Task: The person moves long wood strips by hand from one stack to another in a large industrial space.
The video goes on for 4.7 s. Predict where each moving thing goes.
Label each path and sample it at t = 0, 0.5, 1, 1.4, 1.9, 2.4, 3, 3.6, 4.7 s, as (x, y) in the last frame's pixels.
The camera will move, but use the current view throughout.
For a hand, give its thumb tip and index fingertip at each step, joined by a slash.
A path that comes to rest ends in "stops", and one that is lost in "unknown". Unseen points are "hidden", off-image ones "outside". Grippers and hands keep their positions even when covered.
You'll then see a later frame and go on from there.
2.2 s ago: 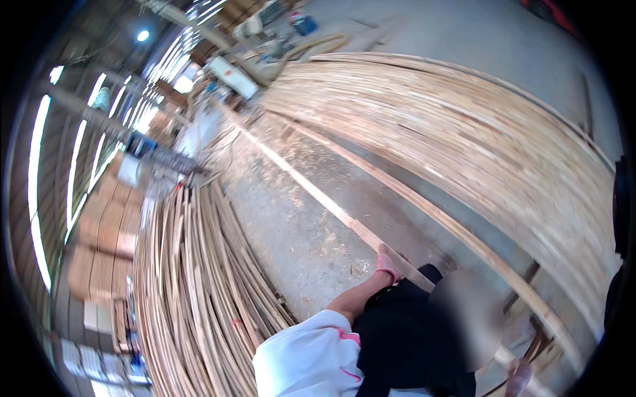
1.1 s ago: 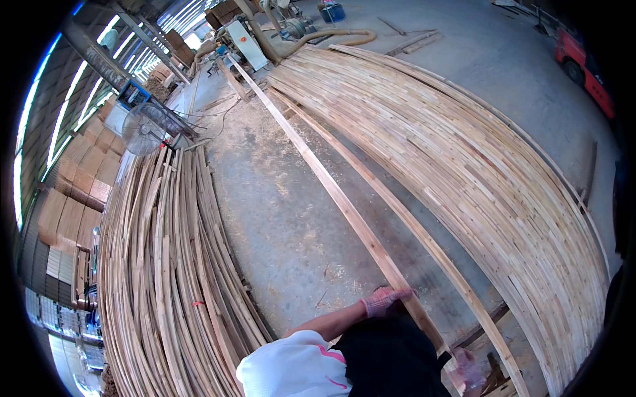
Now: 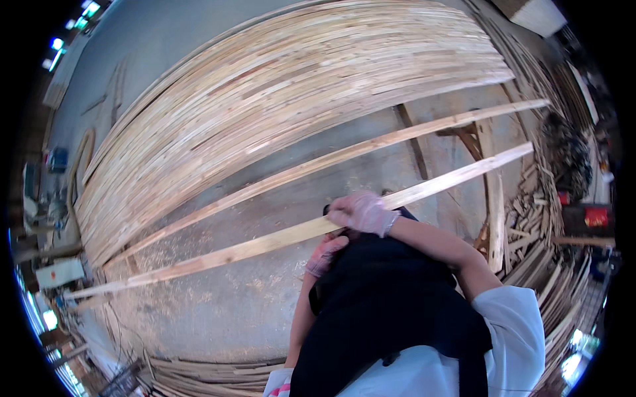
long pale wood strip: (293, 235) (289, 237) (238, 269) (173, 301) (116, 281) (116, 281) (116, 281) hidden hidden
long pale wood strip: (318, 164) (318, 164) (318, 164) (332, 141) (293, 173) (299, 214) (284, 249) (318, 233) (284, 258)
left hand: (334, 235)/(345, 222) (220, 260)/(230, 249) (321, 230)/(330, 227) (274, 284)/(285, 276) (307, 279)/(314, 275) (302, 232)/(309, 230) (297, 237)/(307, 228) (309, 232)/(321, 217) (307, 243)/(323, 227)
right hand: (334, 215)/(339, 210) (455, 186)/(454, 175) (367, 199)/(364, 192) (391, 147)/(393, 143) (403, 144)/(403, 146) (450, 180)/(447, 173) (502, 191)/(497, 176) (512, 168)/(508, 158) (483, 180)/(481, 173)

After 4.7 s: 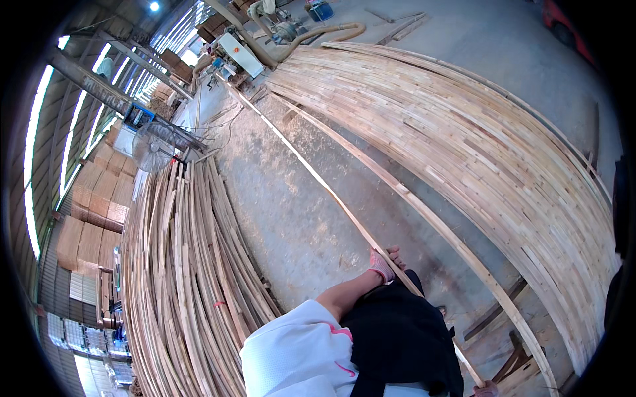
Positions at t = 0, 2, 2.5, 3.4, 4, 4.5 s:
long pale wood strip: (360, 226) (339, 175) (384, 229) (372, 221) (354, 162) (361, 124)
long pale wood strip: (427, 215) (427, 215) (427, 215) (427, 215) (427, 215) (446, 235)
left hand: (377, 243)/(395, 249) (351, 178)/(357, 180) (377, 248)/(395, 255) (349, 202)/(358, 212) (367, 213)/(378, 219) (368, 256)/(370, 263)
right hand: (476, 388)/(483, 384) (510, 348)/(501, 351) (409, 257)/(416, 265) (423, 308)/(433, 313) (440, 274)/(441, 277) (493, 297)/(493, 297)

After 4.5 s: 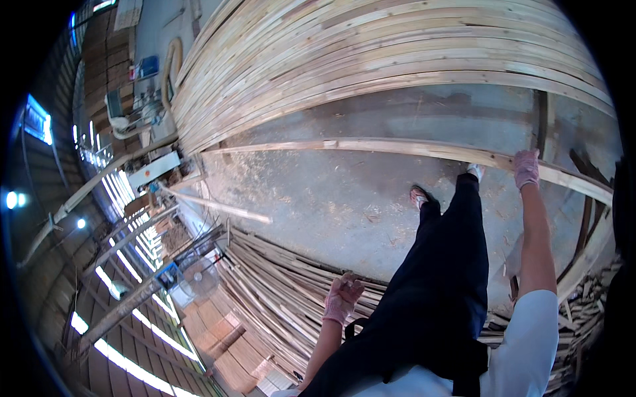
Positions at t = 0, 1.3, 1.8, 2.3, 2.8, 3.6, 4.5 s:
long pale wood strip: (407, 147) (474, 268) (525, 256) (501, 253) (342, 228) (307, 221) (301, 236)
left hand: (340, 277)/(348, 277) (328, 206)/(336, 210) (369, 229)/(362, 215) (382, 243)/(372, 229) (387, 226)/(384, 225) (355, 233)/(357, 237) (292, 246)/(305, 238)
right hand: (519, 161)/(519, 158) (478, 307)/(479, 302) (527, 301)/(530, 291) (542, 282)/(546, 273) (540, 246)/(550, 242) (537, 283)/(542, 272) (556, 322)/(562, 313)

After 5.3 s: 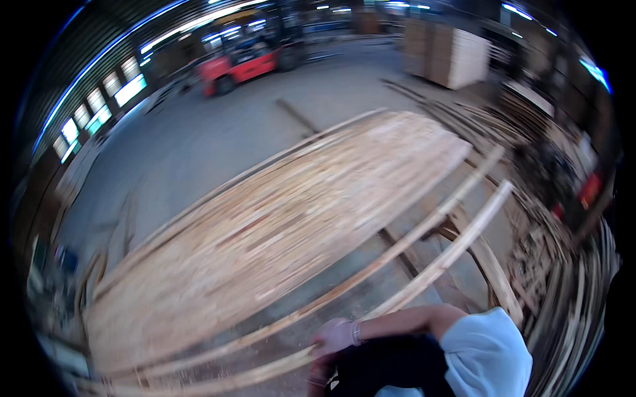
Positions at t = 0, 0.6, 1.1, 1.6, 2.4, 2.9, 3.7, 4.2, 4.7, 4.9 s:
long pale wood strip: (333, 345) (379, 322) (296, 369) (212, 382) (117, 384) (117, 384) (117, 384) (117, 384) hidden hidden
long pale wood strip: (343, 288) (343, 288) (343, 288) (343, 288) (304, 296) (309, 345) (332, 360) (355, 354) (433, 279) (468, 264)
left hand: (317, 349)/(327, 345) (248, 374)/(259, 372) (331, 360)/(337, 357) (292, 383)/(298, 380) (340, 387)/(346, 383) (311, 368)/(321, 357) (317, 354)/(324, 349) (325, 359)/(331, 349) (349, 345)/(342, 341) (330, 361)/(323, 359)
right hand: (315, 356)/(318, 345) (434, 294)/(431, 288) (356, 344)/(354, 337) (376, 302)/(378, 301) (396, 266)/(395, 267) (439, 286)/(437, 280) (479, 242)/(477, 232) (474, 248)/(470, 239) (481, 258)/(476, 253) (467, 267)/(465, 264)

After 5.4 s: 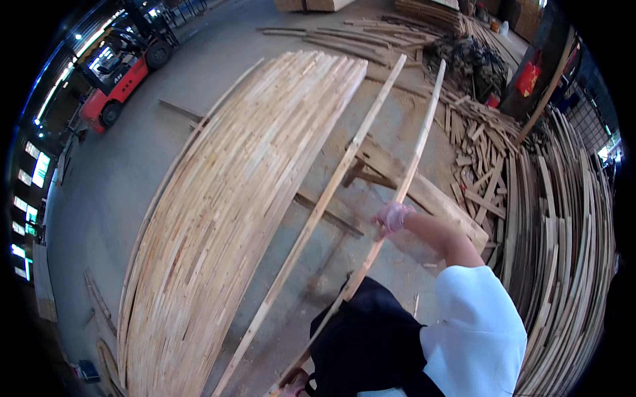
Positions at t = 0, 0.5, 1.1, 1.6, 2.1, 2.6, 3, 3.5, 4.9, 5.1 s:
long pale wood strip: (366, 264) (332, 306) (278, 363) (282, 375) (249, 393) (333, 277) (324, 292) (289, 361) outside outside
long pale wood strip: (313, 218) (313, 218) (313, 218) (313, 218) (313, 218) (313, 218) (313, 218) (313, 218) (266, 325) (280, 331)
left hand: (274, 378)/(277, 371) (264, 388)/(267, 384) (267, 372)/(270, 367) (302, 340)/(305, 332) outside (231, 380)/(236, 372) (277, 372)/(289, 362) outside (312, 384)/(316, 379) (299, 377)/(304, 372)
right hand: (382, 236)/(380, 226) (359, 244)/(363, 239) (368, 227)/(366, 227) (354, 244)/(359, 241) (353, 206)/(362, 201) (286, 332)/(298, 325) (283, 368)/(270, 358) (336, 308)/(330, 295) (318, 242)/(316, 241) (328, 254)/(326, 250)

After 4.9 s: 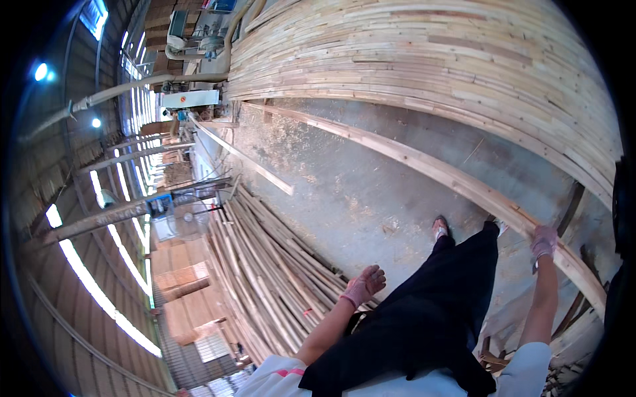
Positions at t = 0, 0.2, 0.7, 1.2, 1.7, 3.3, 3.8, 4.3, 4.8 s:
long pale wood strip: (432, 168) (434, 194) (403, 219) (389, 212) (406, 227) (382, 199) (390, 212) (375, 219) (369, 188)
left hand: (370, 267)/(377, 267) (378, 248)/(385, 249) (389, 221)/(396, 223) (369, 229)/(384, 232) (415, 240)/(417, 246) (420, 265)/(418, 275) (422, 277)/(431, 277) (409, 299)/(421, 295) (320, 207)/(333, 205)
right hand: (538, 242)/(539, 237) (522, 276)/(527, 270) (479, 353)/(489, 344) (500, 391)/(514, 382) (518, 387)/(526, 385) (502, 333)/(515, 329) (510, 324)/(514, 315) (554, 383)/(556, 383) (509, 353)/(529, 346)

